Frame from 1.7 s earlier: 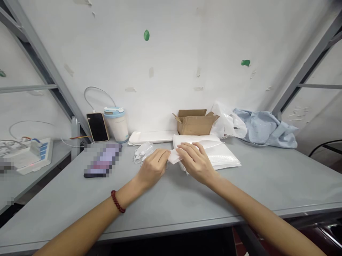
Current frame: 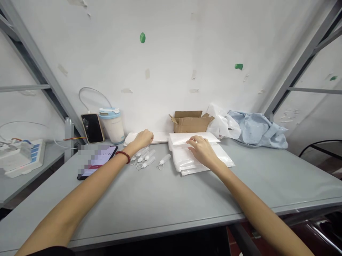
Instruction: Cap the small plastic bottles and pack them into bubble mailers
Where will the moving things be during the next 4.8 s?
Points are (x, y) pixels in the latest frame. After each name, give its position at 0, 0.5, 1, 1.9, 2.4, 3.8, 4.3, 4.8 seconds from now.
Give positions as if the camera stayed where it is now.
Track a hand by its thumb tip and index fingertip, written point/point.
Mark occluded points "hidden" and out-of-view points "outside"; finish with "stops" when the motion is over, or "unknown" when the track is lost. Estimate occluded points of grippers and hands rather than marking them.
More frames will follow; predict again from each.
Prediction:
white bubble mailer: (153, 137) (152, 137) (149, 135) (141, 120) (151, 152) (178, 167) (194, 167) (185, 172)
small clear plastic bottle: (165, 159) (165, 159) (165, 159) (165, 159) hidden hidden (162, 162) (156, 157)
left hand: (150, 140)/(151, 143) (150, 138)/(152, 141) (148, 136)/(149, 138) (139, 124)/(140, 125) (159, 162)/(161, 164) (160, 158)/(156, 168) (156, 164)/(156, 168) (157, 152)/(155, 158)
right hand: (191, 147)/(186, 144) (190, 146)/(186, 143) (192, 145)/(188, 143) (191, 144)/(187, 138) (181, 153)/(176, 154) (173, 173)/(165, 155) (180, 162)/(177, 151) (174, 170)/(171, 151)

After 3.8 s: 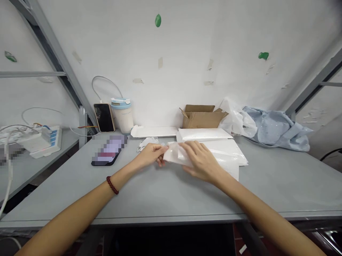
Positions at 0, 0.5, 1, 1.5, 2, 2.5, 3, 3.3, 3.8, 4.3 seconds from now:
white bubble mailer: (202, 159) (212, 161) (205, 165) (204, 167) (207, 168) (205, 171) stops
small clear plastic bottle: hidden (171, 155) (166, 149) hidden hidden hidden hidden hidden hidden hidden
small clear plastic bottle: hidden hidden hidden (157, 154) (156, 151) (165, 153) (163, 156) hidden hidden hidden
left hand: (171, 150)/(166, 160) (165, 156)/(165, 160) (168, 145)/(166, 150) (154, 157)/(149, 162) (152, 140)/(150, 146) (164, 148)/(161, 153) (162, 150)/(159, 155) (175, 166)/(168, 174) (140, 142)/(141, 144) (139, 150)/(139, 152)
right hand: (183, 166)/(176, 148) (190, 156)/(188, 144) (184, 163)/(181, 145) (181, 165)/(179, 146) (181, 165)/(180, 145) (179, 168)/(176, 151) (181, 171)/(178, 148) stops

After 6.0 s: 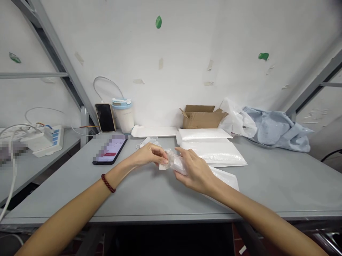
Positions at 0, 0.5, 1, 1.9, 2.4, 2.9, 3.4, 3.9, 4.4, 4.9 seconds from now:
white bubble mailer: (201, 171) (202, 175) (184, 180) (187, 177) (188, 176) (189, 178) (182, 172) (198, 129) (205, 131) (203, 130)
left hand: (168, 162)/(168, 162) (170, 172)/(173, 175) (156, 163)/(158, 163) (160, 171)/(165, 171) (156, 178)/(166, 165) (154, 180)/(166, 167) (159, 173)/(161, 176) (180, 129)/(177, 137) (177, 127)/(176, 133) (156, 136)/(156, 136)
right hand: (178, 172)/(175, 150) (176, 177)/(172, 153) (170, 186)/(165, 172) (163, 200)/(161, 167) (165, 189)/(163, 176) (163, 184)/(159, 179) (172, 172)/(167, 172) (210, 124)/(211, 116) (206, 134)/(205, 133) (207, 133)/(205, 133)

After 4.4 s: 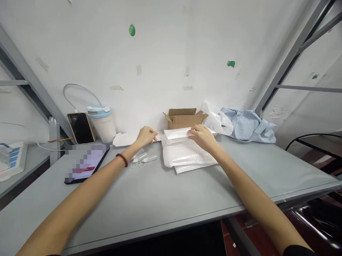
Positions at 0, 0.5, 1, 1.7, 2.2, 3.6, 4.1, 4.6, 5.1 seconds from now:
white bubble mailer: (138, 138) (138, 138) (138, 138) (138, 138) (140, 136) (160, 145) (169, 149) (175, 164) (175, 160)
left hand: (161, 131)/(161, 138) (141, 142)/(141, 143) (132, 143)/(138, 141) (130, 145)/(133, 144) (126, 142)/(127, 144) (150, 157)/(155, 155) (144, 149)/(148, 144) (154, 162)/(156, 159) (149, 155)/(144, 161)
right hand: (189, 136)/(188, 135) (190, 134)/(189, 135) (183, 139)/(185, 134) (178, 144)/(179, 140) (177, 144)/(178, 140) (174, 152)/(164, 150) (176, 154)/(173, 159) (164, 179)/(156, 152) (168, 165)/(158, 151)

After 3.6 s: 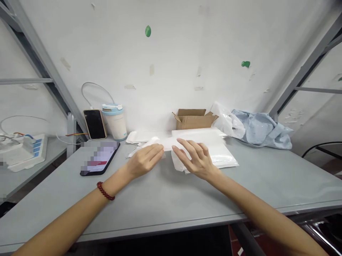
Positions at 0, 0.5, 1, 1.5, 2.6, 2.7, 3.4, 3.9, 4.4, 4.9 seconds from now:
white bubble mailer: (174, 144) (181, 149) (187, 164) (187, 160) (196, 158) (196, 158) (194, 156) (194, 159) (190, 163) (195, 159)
small clear plastic bottle: (149, 154) (149, 154) (149, 154) (149, 154) (149, 154) (149, 154) (148, 154) (145, 145) hidden hidden
left hand: (160, 155)/(166, 154) (155, 147)/(158, 143) (164, 161)/(165, 158) (159, 153)/(153, 159) (141, 140)/(141, 142) (145, 140)/(145, 142) (144, 160)/(141, 163) (140, 142)/(138, 144) (163, 159)/(164, 164) (144, 157)/(140, 162)
right hand: (184, 152)/(175, 149) (186, 154)/(183, 159) (173, 178)/(166, 151) (178, 165)/(168, 150) (182, 160)/(177, 152) (181, 161)/(176, 152) (181, 159)/(176, 148) (181, 159)/(177, 149) (177, 169)/(170, 156) (181, 160)/(176, 149)

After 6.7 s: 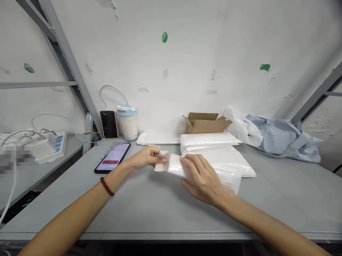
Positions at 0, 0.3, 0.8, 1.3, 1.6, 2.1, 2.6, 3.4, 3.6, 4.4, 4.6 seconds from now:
white bubble mailer: (199, 171) (197, 175) (197, 176) (198, 169) (199, 171) (213, 174) (219, 172) (215, 158) (216, 157) (215, 161) (215, 161)
left hand: (168, 161)/(166, 163) (171, 166)/(166, 166) (169, 169)/(164, 169) (169, 162)/(165, 167) (170, 154)/(163, 166) (172, 161)/(184, 155) (179, 165)/(183, 166) (198, 161)/(194, 168) (196, 159)/(194, 166) (161, 142)/(160, 144) (159, 142)/(160, 145)
right hand: (187, 175)/(180, 161) (186, 179)/(178, 166) (186, 179)/(177, 166) (185, 171)/(182, 157) (187, 173)/(177, 160) (190, 169)/(183, 159) (194, 170)/(186, 164) (207, 156)/(211, 151) (208, 155)/(213, 151) (207, 151)/(210, 151) (206, 151)/(210, 150)

